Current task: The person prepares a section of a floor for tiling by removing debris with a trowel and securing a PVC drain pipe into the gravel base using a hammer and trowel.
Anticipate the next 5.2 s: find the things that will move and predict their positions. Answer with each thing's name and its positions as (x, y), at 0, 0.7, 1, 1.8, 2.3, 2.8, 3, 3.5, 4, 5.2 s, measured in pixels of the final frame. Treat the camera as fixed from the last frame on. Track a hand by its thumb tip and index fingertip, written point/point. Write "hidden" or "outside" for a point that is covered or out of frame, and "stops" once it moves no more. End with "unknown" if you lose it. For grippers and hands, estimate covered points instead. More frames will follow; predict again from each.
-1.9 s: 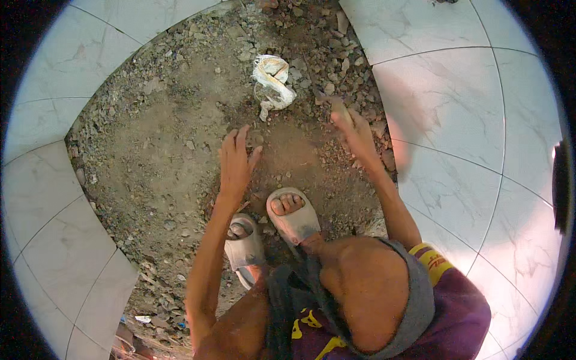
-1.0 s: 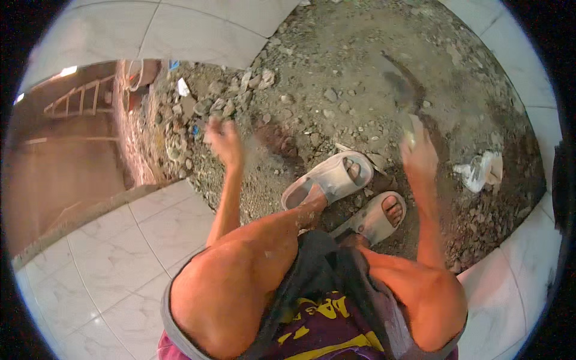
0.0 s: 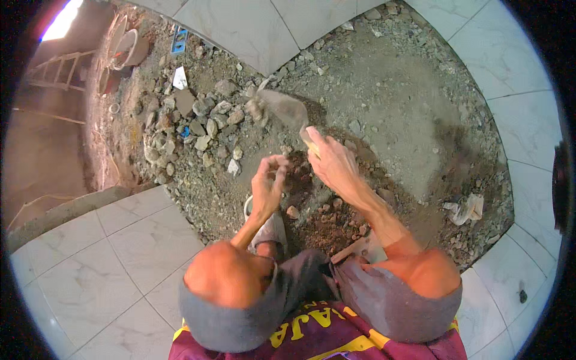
metal trowel with wooden handle: (290, 113) (315, 121) (248, 137) (301, 120) (314, 128) (345, 155) (284, 172) (266, 161) (278, 141) (381, 180)
thin wooden stick: hidden (367, 191) (367, 191) (367, 191) (367, 191) (367, 191) (367, 191) (367, 191) (367, 191) (349, 198)
left hand: (284, 168)/(285, 161) (261, 126)/(246, 114) (210, 114)/(196, 110) (193, 70)/(190, 65) (195, 69)/(191, 64) (226, 120)/(226, 113) (261, 140)/(264, 128) (227, 146)/(222, 133) (317, 218)/(327, 203) (340, 204)/(347, 192)
right hand: (312, 152)/(313, 130) (338, 154)/(336, 143) (251, 173)/(254, 153) (291, 171)/(304, 150) (294, 173)/(311, 159) (319, 196)/(334, 184) (286, 216)/(296, 199) (270, 198)/(280, 188) (282, 157)/(292, 159) (374, 185)/(374, 184)

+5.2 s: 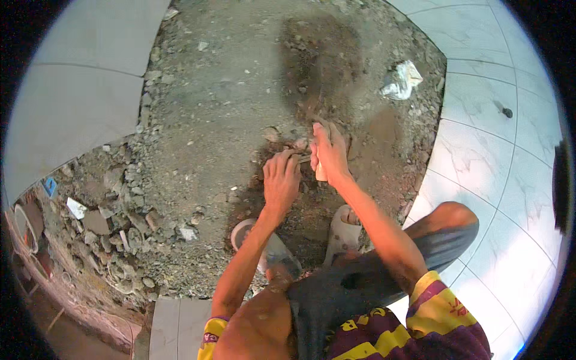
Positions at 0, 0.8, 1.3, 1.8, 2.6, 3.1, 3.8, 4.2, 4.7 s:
metal trowel with wooden handle: (318, 119) (298, 139) (299, 141) (357, 128) (235, 41) (265, 21) (385, 39) (361, 66) (353, 85)
thin wooden stick: (304, 158) (201, 162) (229, 142) (308, 158) (308, 167) (309, 171) (310, 192) (307, 188) (311, 190)
left hand: (299, 169)/(296, 154) (209, 182)/(207, 176) (236, 156)/(233, 145) (297, 176)/(288, 159) (299, 179)/(293, 165) (300, 182)/(295, 167) (301, 187)/(297, 177) (300, 184)/(296, 177) (304, 183)/(300, 177)
right hand: (316, 129)/(312, 127) (315, 170)/(317, 170) (315, 170)/(317, 172) (356, 149)/(351, 155) (257, 69)/(252, 70) (276, 46)/(274, 51) (389, 51)/(383, 59) (364, 91)/(359, 88) (369, 112)/(363, 120)

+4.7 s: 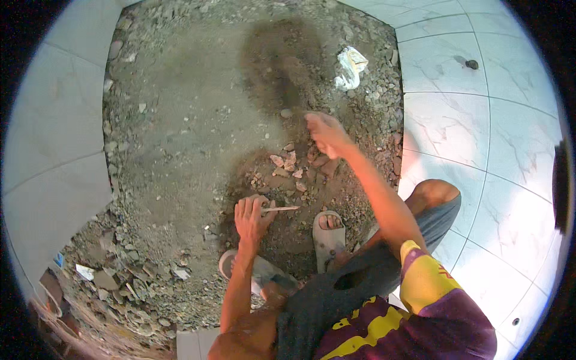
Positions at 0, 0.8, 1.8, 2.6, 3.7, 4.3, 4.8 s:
metal trowel with wooden handle: (290, 94) (237, 108) (125, 243) (163, 217) (156, 213) (160, 220) (185, 175)
thin wooden stick: (279, 209) (155, 257) (99, 281) stops
left hand: (271, 203)/(264, 200) (158, 249)/(171, 245) (136, 304)/(130, 309) (149, 269)/(141, 268) (120, 266)/(132, 266) outside outside
right hand: (312, 116)/(310, 125) (268, 137)/(276, 125) (185, 250)/(178, 237) (220, 228)/(222, 217) (209, 219)/(205, 206) (201, 204)/(197, 196) (204, 192)/(201, 180)

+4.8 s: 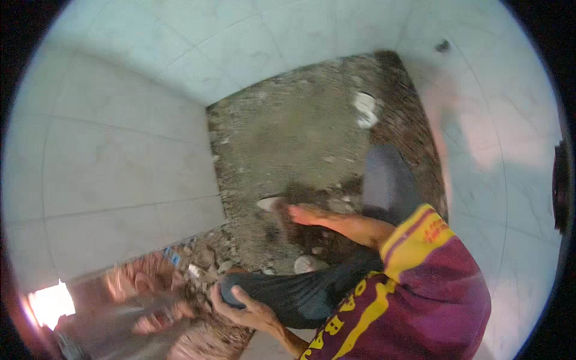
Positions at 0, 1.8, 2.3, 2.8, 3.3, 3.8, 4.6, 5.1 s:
metal trowel with wooden handle: (277, 205) (305, 205) (305, 205) (305, 205) (305, 205) (305, 205) (305, 205) (303, 210)
left hand: (235, 285)/(218, 285) (260, 319)/(254, 310) (271, 352)/(245, 336) (257, 353)/(245, 338) (271, 346)/(259, 335) (263, 344)/(255, 333) (258, 329)/(249, 322) (257, 326)/(246, 320)

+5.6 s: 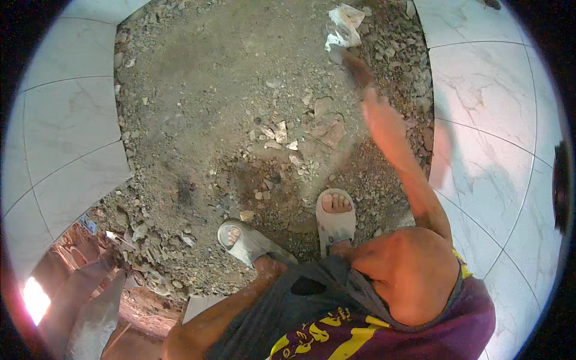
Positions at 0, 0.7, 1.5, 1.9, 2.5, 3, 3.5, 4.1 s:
metal trowel with wooden handle: (357, 72) (184, 198) (174, 253) stops
hammer with wooden handle: hidden hidden (79, 217) (79, 217) (79, 217) (79, 217) (79, 217) (74, 191)
blue spirit level: (88, 224) (88, 224) (88, 224) (88, 224) (74, 226) stops
left hand: outside/(158, 346) outside/(177, 357) (179, 272)/(179, 280) (183, 265)/(183, 275) (182, 262)/(183, 271) (180, 262)/(182, 271) (184, 261)/(188, 268) (187, 259)/(189, 269)
right hand: (357, 111)/(363, 94) (208, 190)/(203, 178) (157, 205)/(151, 198) (109, 197)/(102, 193) (102, 224)/(90, 215) (92, 181)/(90, 170) (87, 213)/(82, 219) (86, 199)/(77, 192)

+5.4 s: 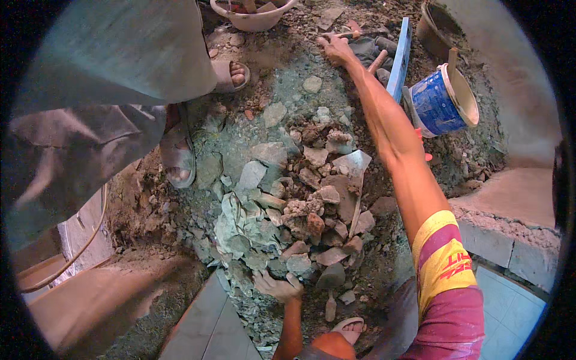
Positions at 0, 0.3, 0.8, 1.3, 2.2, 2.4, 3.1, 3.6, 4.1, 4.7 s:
hammer with wooden handle: (351, 34) (354, 49) (375, 35) (446, 314) (426, 328) (432, 320) (415, 340) (429, 331) (430, 329) (422, 335)
left hand: (289, 272)/(262, 269) (282, 273)/(256, 271) (281, 270)/(254, 266) (273, 259)/(242, 255) (446, 301)/(448, 293) (449, 303)/(451, 302) (421, 322)/(430, 315) (427, 321)/(434, 319) stops
right hand: (317, 38)/(326, 33) (333, 45)/(345, 42) (365, 78)/(361, 70) (431, 332)/(434, 324) (413, 334)/(414, 333) (418, 324)/(421, 323) (407, 342)/(404, 341) (417, 336)/(416, 336) (423, 330)/(422, 330) (411, 338)/(408, 337)

